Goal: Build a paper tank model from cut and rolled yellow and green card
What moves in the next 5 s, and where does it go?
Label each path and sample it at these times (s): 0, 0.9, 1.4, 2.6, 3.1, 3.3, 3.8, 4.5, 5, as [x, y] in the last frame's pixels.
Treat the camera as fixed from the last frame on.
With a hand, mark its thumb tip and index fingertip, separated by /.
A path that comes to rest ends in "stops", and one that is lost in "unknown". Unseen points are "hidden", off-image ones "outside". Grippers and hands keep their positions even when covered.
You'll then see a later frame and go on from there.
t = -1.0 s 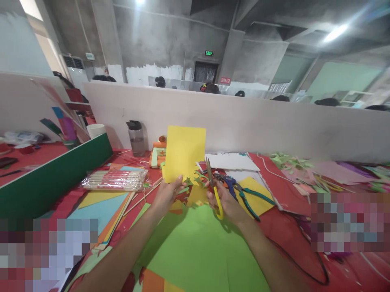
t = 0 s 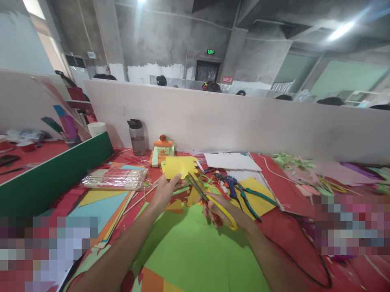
yellow-handled scissors: [211, 200] [206, 200] [205, 200] [204, 199] [203, 199] [203, 198] [203, 199] [204, 198] [206, 197]
left hand: [184, 174]/[182, 173] [189, 176]/[186, 173] [189, 176]/[186, 173] [188, 175]/[186, 174] [188, 176]/[185, 172] [187, 175]/[185, 173] [188, 176]/[186, 174] [187, 175]/[186, 172] [191, 178]/[188, 173]
right hand: [206, 201]/[198, 202] [197, 199]/[193, 199] [196, 198]/[192, 199] [195, 201]/[193, 199] [194, 200]/[193, 199] [194, 200]/[194, 199] [194, 199]/[194, 199] [193, 201]/[194, 200] [199, 197]/[194, 197]

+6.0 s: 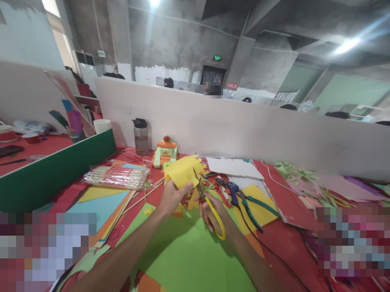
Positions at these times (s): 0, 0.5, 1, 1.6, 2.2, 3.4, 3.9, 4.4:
left hand: [194, 182]/[192, 181] [194, 182]/[192, 180] [194, 182]/[192, 178] [194, 182]/[192, 180] [190, 180]/[189, 177] [191, 180]/[184, 166] stops
right hand: [201, 201]/[196, 201] [202, 201]/[196, 201] [202, 201]/[196, 201] [200, 200]/[196, 199] [197, 203]/[196, 200] stops

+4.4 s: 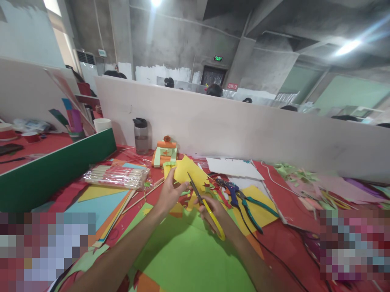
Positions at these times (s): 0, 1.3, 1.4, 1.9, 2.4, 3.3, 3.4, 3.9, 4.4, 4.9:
yellow card sheet with a jagged cut edge: [190, 172] [190, 177] stops
left hand: [191, 181]/[184, 169] [185, 176]/[181, 171] [185, 176]/[181, 171] [187, 176]/[186, 172] [188, 177]/[186, 173] stops
right hand: [196, 205]/[194, 203] [212, 210]/[208, 205] [211, 209]/[208, 204] [202, 208]/[203, 202] [204, 209]/[203, 202] [199, 210]/[200, 203] stops

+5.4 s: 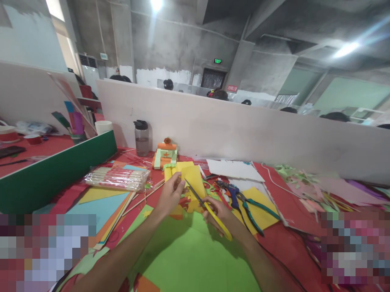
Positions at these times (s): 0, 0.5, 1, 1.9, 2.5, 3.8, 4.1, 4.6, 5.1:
yellow card sheet with a jagged cut edge: [193, 181] [190, 172] [190, 171] [189, 171] [188, 172] [190, 173] [189, 173] [183, 172] [191, 180]
yellow-handled scissors: [207, 208] [209, 205] [209, 205] [208, 206] [208, 205] [208, 206] [208, 206] [213, 220] [219, 214]
left hand: [187, 180]/[186, 177] [189, 180]/[184, 177] [190, 181]/[187, 179] [189, 179]/[188, 181] [188, 180]/[189, 183] [189, 181]/[190, 183] [188, 180]/[188, 181] [181, 173]/[177, 173] [190, 181]/[183, 187]
right hand: [200, 214]/[198, 205] [202, 206]/[198, 203] [207, 207]/[197, 203] [201, 205]/[196, 204] [204, 207]/[197, 205] [198, 206]/[197, 205] [199, 204]/[196, 204] [216, 225]/[205, 227] [223, 217]/[208, 218]

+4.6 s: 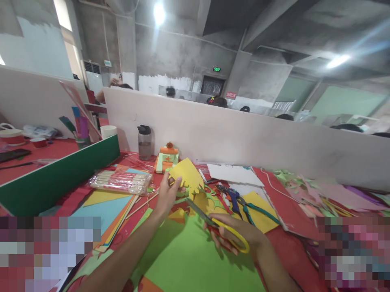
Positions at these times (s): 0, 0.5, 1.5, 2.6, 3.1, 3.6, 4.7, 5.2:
yellow card sheet with a jagged cut edge: [186, 176] [193, 183] [194, 182] [197, 186] [198, 187] [197, 185] [201, 190] [212, 204]
yellow-handled scissors: [215, 223] [221, 217] [214, 215] [217, 213] [216, 214] [214, 210] [232, 220] [226, 218]
left hand: [183, 177]/[180, 176] [192, 184]/[185, 190] [191, 184]/[188, 178] [195, 189]/[192, 179] [197, 192]/[195, 179] [198, 188]/[191, 178] [195, 187]/[192, 183] [197, 189]/[192, 195]
right hand: [218, 227]/[207, 230] [225, 220]/[210, 221] [215, 220]/[202, 216] [219, 216]/[203, 210] [209, 214]/[202, 212] [207, 212]/[202, 208] [247, 230]/[214, 223] [227, 220]/[214, 222]

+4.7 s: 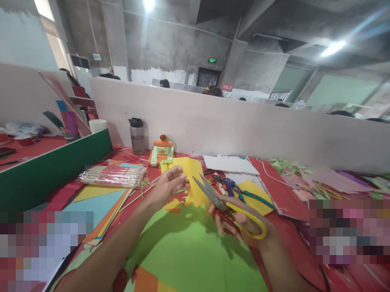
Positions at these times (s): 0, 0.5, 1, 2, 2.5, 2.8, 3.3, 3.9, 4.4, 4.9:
yellow card sheet with a jagged cut edge: [194, 178] [207, 193] [206, 188] [208, 182] [210, 186] [209, 188] [210, 185] [207, 185] [206, 187] [204, 186]
yellow-handled scissors: [225, 205] [220, 205] [218, 204] [209, 199] stops
left hand: [187, 176]/[185, 173] [190, 179]/[187, 185] [191, 180]/[184, 178] [192, 178]/[187, 178] [193, 181]/[184, 177] [192, 182]/[182, 180] [191, 182]/[187, 180] [192, 182]/[182, 180] [192, 185]/[180, 180] [191, 186]/[180, 180]
right hand: [239, 214]/[208, 210] [221, 206]/[209, 210] [213, 204]/[208, 208] [202, 199]/[197, 198] [204, 207]/[200, 199] [203, 208]/[199, 201] [203, 203]/[199, 202] [205, 205]/[200, 203] [203, 207]/[200, 205] [201, 203]/[199, 204]

